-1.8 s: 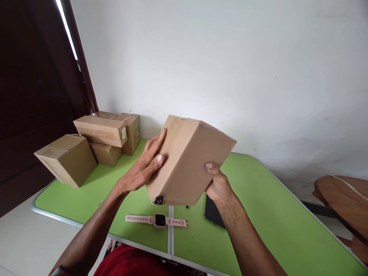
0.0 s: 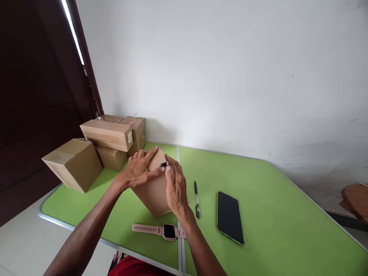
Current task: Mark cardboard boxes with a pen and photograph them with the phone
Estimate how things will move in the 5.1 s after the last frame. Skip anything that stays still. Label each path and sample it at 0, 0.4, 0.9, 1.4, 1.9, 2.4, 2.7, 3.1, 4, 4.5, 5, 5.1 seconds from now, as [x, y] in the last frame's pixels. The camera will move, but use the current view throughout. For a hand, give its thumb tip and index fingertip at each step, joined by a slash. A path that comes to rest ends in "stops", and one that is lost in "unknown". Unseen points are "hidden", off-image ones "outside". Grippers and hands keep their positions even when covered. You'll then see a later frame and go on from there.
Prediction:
black and clear pen: [197, 199] [197, 199] [197, 199] [197, 199] [197, 199] [193, 193] [239, 172] [202, 175] [201, 179] [213, 181] [217, 178] [201, 180]
left hand: [163, 167]/[158, 148] [162, 166]/[158, 149] [162, 163]/[160, 147] [165, 169]/[161, 148] [161, 162]/[158, 147] [160, 177]/[158, 146] [159, 173]/[156, 145] [159, 175]/[156, 146] [159, 176]/[157, 147] [156, 174]/[154, 146] stops
right hand: [169, 165]/[161, 154] [170, 168]/[163, 156] [170, 164]/[165, 154] [170, 165]/[169, 154] [195, 175]/[186, 166] [204, 186]/[198, 187] [211, 164]/[205, 163] [179, 165]/[174, 163] [175, 170]/[172, 166] [180, 170]/[176, 169] [195, 168]/[188, 161] [194, 175]/[185, 170]

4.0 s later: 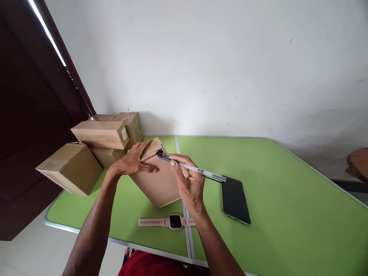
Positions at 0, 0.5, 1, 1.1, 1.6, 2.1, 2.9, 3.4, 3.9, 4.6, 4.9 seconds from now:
taped cardboard box with a marked corner: [158, 175] [157, 175] [158, 174] [158, 175] [159, 174] [159, 175] [155, 179] [144, 181] [149, 179] [156, 176] [160, 174]
black and clear pen: [192, 169] hidden [215, 166] [201, 170] [200, 185] [198, 191] stops
black smartphone: [235, 200] [235, 200] [235, 200] [235, 200] [235, 200] [233, 194] [189, 177] [162, 177] [165, 178] [214, 192] [210, 187]
right hand: [172, 162]/[168, 159] [177, 162]/[174, 161] [195, 157]/[187, 150] [194, 164]/[185, 161] [197, 181]/[190, 175] [219, 201]/[240, 203] [201, 182]/[185, 174] [181, 167]/[155, 168] [186, 168]/[159, 171] [219, 187]/[208, 187] [209, 180]/[206, 188]

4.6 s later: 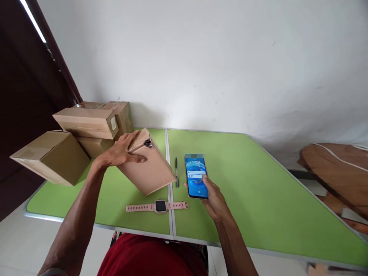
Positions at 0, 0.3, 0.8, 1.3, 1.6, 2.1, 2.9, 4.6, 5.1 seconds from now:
taped cardboard box with a marked corner: [145, 164] [149, 163] [151, 166] [147, 165] [145, 166] [157, 152] [190, 153] [261, 136] hidden
black smartphone: [197, 177] [192, 173] [185, 165] [187, 168] stops
left hand: [146, 159]/[141, 131] [150, 159]/[145, 130] [153, 160]/[148, 132] [147, 159]/[143, 131] [140, 160]/[140, 131] [143, 168]/[143, 144] [194, 188]/[160, 141] unknown
right hand: [201, 173]/[192, 175] [194, 168]/[191, 176] [187, 163]/[190, 164] [171, 161]/[174, 151] [153, 171]/[153, 145] [171, 157]/[174, 135] [212, 163]/[200, 142] [250, 144]/[282, 141] unknown

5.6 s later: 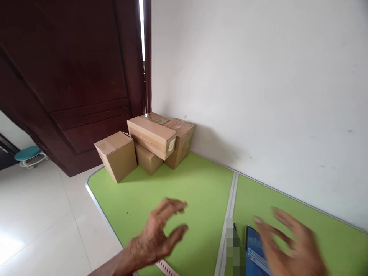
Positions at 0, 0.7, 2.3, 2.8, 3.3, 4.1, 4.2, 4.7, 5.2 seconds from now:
oblong taped cardboard box: [117, 155] [123, 166] [172, 197] [166, 201] [220, 226] [209, 214] [206, 216] [207, 223] [227, 228]
left hand: [183, 223]/[186, 202] [92, 172]/[114, 171] unknown

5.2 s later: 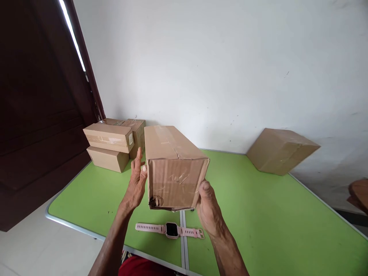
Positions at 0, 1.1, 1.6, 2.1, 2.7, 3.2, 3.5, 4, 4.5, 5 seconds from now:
oblong taped cardboard box: [173, 169] [175, 167] [182, 169] [167, 159] [166, 173] [167, 179] [170, 183] [165, 194] stops
left hand: [145, 167]/[143, 150] [124, 171]/[141, 149] [163, 208]/[141, 146] [130, 167]/[140, 152] [137, 156]/[145, 157] unknown
right hand: [204, 180]/[180, 165] [198, 170]/[192, 173] [204, 170]/[198, 171] [206, 166]/[198, 167] [171, 187]/[180, 171] [168, 191]/[181, 181] [180, 180]/[184, 177] [171, 180]/[172, 180] [170, 173]/[171, 182] [168, 174]/[170, 183]

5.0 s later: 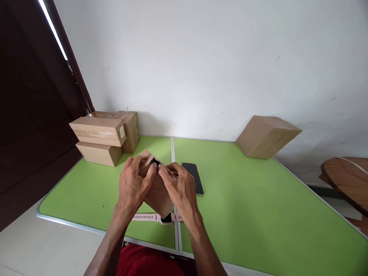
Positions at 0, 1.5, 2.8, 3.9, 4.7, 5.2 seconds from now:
black and clear pen: hidden [183, 182] [147, 156] [156, 148] [169, 168] [172, 172]
oblong taped cardboard box: [158, 186] [143, 166] [147, 175] [151, 174] [153, 173] [154, 174]
left hand: [152, 165]/[150, 161] [141, 162]/[136, 145] [148, 169]/[143, 146] [150, 171]/[144, 147] [151, 169]/[144, 147] [152, 167]/[146, 146]
right hand: [161, 164]/[163, 173] [177, 175]/[177, 173] [150, 157]/[147, 155] [159, 154]/[159, 157] unknown

